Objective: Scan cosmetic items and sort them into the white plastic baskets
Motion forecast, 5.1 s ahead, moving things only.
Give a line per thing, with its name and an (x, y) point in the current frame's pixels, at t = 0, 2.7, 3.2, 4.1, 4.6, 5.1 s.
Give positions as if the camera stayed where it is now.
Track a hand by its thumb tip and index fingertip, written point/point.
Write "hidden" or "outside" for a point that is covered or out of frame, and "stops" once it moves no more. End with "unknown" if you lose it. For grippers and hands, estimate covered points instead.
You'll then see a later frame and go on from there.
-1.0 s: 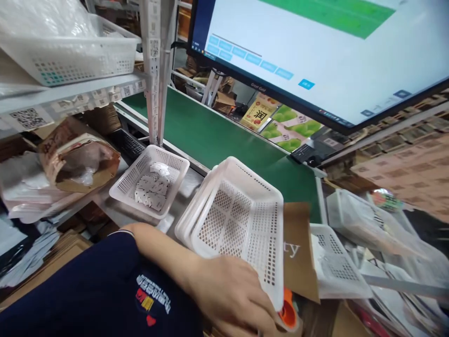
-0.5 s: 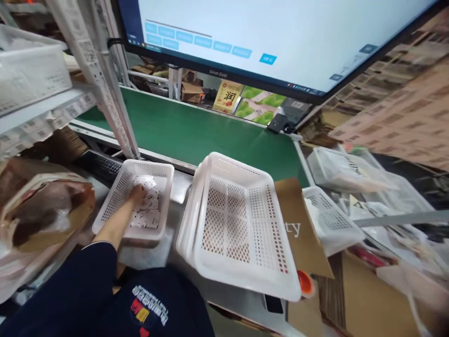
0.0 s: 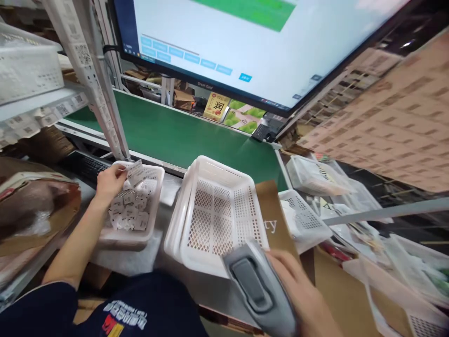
small white sachet: (135, 172) (223, 214) stops
bunch of white sachets: (130, 206) (133, 218) (140, 224) (134, 206) (131, 217) (154, 243)
small white plastic basket: (129, 204) (125, 201) (129, 206) (126, 214) stops
left hand: (125, 173)/(125, 171) (137, 217)/(138, 203) (143, 230)/(145, 217) (136, 213)/(137, 198) unknown

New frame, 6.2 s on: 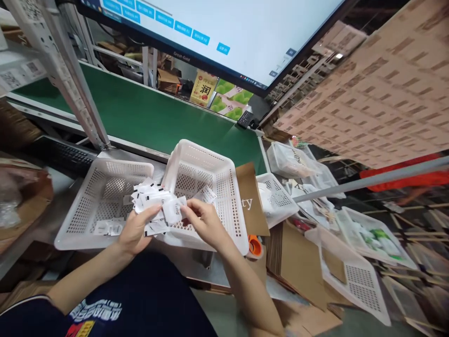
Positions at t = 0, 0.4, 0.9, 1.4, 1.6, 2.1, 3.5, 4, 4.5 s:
bunch of white sachets: (157, 206) (155, 199) (152, 200) (147, 196) (145, 197) (145, 198) hidden (144, 204) (149, 204)
left hand: (165, 205)/(162, 192) (171, 204)/(165, 189) (162, 200)/(162, 190) (159, 195)/(155, 184) (160, 198)/(154, 185) (162, 199)/(155, 188) unknown
right hand: (182, 207)/(188, 219) (167, 205)/(174, 190) (176, 199)/(176, 197) (172, 205)/(174, 203) (185, 205)/(188, 200) (188, 203)/(191, 201) (181, 212)/(189, 202) (187, 211)/(191, 192) (163, 212)/(167, 195)

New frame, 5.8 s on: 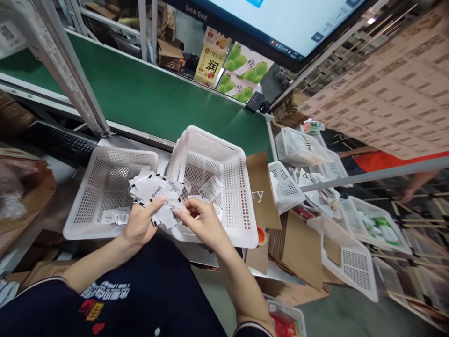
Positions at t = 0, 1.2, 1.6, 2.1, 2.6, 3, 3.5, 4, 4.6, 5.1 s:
bunch of white sachets: (156, 195) (155, 193) (155, 194) (147, 193) (160, 200) (157, 202) (167, 213) (167, 206) (166, 206) (165, 202)
left hand: (171, 197)/(166, 186) (170, 197)/(166, 188) (170, 197)/(165, 194) (168, 196)/(165, 190) (178, 205)/(172, 196) (175, 208)/(175, 200) (184, 216)/(183, 205) (179, 203)/(179, 198) (180, 202)/(176, 187) (180, 200)/(173, 185)
right hand: (173, 211)/(184, 217) (175, 212)/(185, 223) (175, 212)/(185, 223) (176, 212)/(191, 226) (186, 199)/(190, 200) (198, 195)/(201, 200) (173, 202)/(178, 198) (204, 191)/(203, 201) (195, 196)/(195, 196) (193, 199)/(194, 193)

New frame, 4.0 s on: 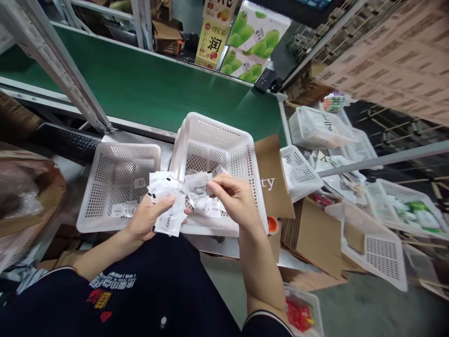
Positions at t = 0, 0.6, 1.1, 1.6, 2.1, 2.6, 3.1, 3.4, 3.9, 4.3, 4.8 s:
bunch of white sachets: (167, 199) (165, 199) (164, 194) (162, 194) (159, 193) (156, 196) (147, 189) (160, 197) (157, 200) (160, 201) (164, 204)
left hand: (179, 196)/(180, 190) (179, 194)/(176, 179) (179, 192)/(173, 177) (179, 196)/(172, 176) (173, 195)/(166, 177) (174, 197)/(169, 187) (165, 188)/(161, 177) (179, 203)/(172, 187) (172, 197)/(171, 193) (174, 198)/(175, 195) (179, 202)/(178, 196)
right hand: (205, 182)/(204, 192) (195, 188)/(196, 188) (194, 191)/(195, 184) (174, 204)/(181, 176) (209, 182)/(209, 171) (203, 183)/(209, 167) (197, 197)/(199, 181) (177, 195)/(184, 197) (208, 185)/(209, 184) (200, 188)/(205, 194) (185, 193)/(195, 202)

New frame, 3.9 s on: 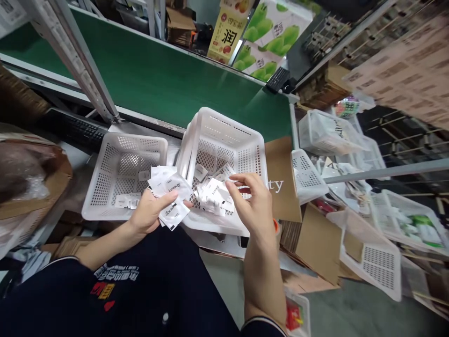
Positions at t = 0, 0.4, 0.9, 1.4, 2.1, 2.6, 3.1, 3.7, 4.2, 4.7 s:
bunch of white sachets: (169, 194) (171, 195) (175, 198) (175, 196) (176, 197) (173, 188) (168, 187) (177, 200) stops
left hand: (186, 192)/(182, 188) (187, 193)/(186, 190) (191, 197)/(189, 191) (194, 197)/(192, 186) (194, 197)/(191, 185) (190, 191)/(185, 173) (189, 194)/(180, 172) (196, 208)/(190, 197) (194, 199)/(192, 194) (196, 202)/(192, 196)
right hand: (221, 183)/(222, 181) (213, 185)/(217, 191) (198, 189)/(206, 199) (220, 189)/(222, 198) (221, 184)/(220, 175) (190, 199)/(193, 193) (192, 202)/(199, 195) (189, 199)/(204, 187) (199, 192)/(201, 189) (202, 196)/(209, 178)

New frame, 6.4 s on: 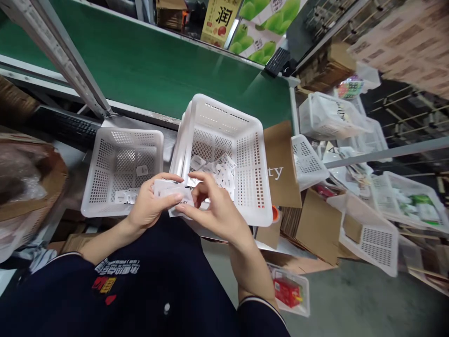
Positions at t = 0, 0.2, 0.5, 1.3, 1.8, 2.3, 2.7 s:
bunch of white sachets: (172, 195) (169, 190) (173, 189) (170, 186) (171, 185) hidden hidden
left hand: (186, 195)/(179, 182) (183, 191)/(181, 177) (188, 194)/(179, 179) (182, 179)/(179, 178) (175, 172)/(177, 180) (155, 164)/(168, 153) (153, 180)/(149, 174)
right hand: (181, 200)/(188, 176) (194, 186)/(195, 173) (194, 186)/(203, 166) (207, 178)/(209, 178) (208, 179)/(210, 183) (205, 190)/(208, 195) (227, 198)/(228, 188)

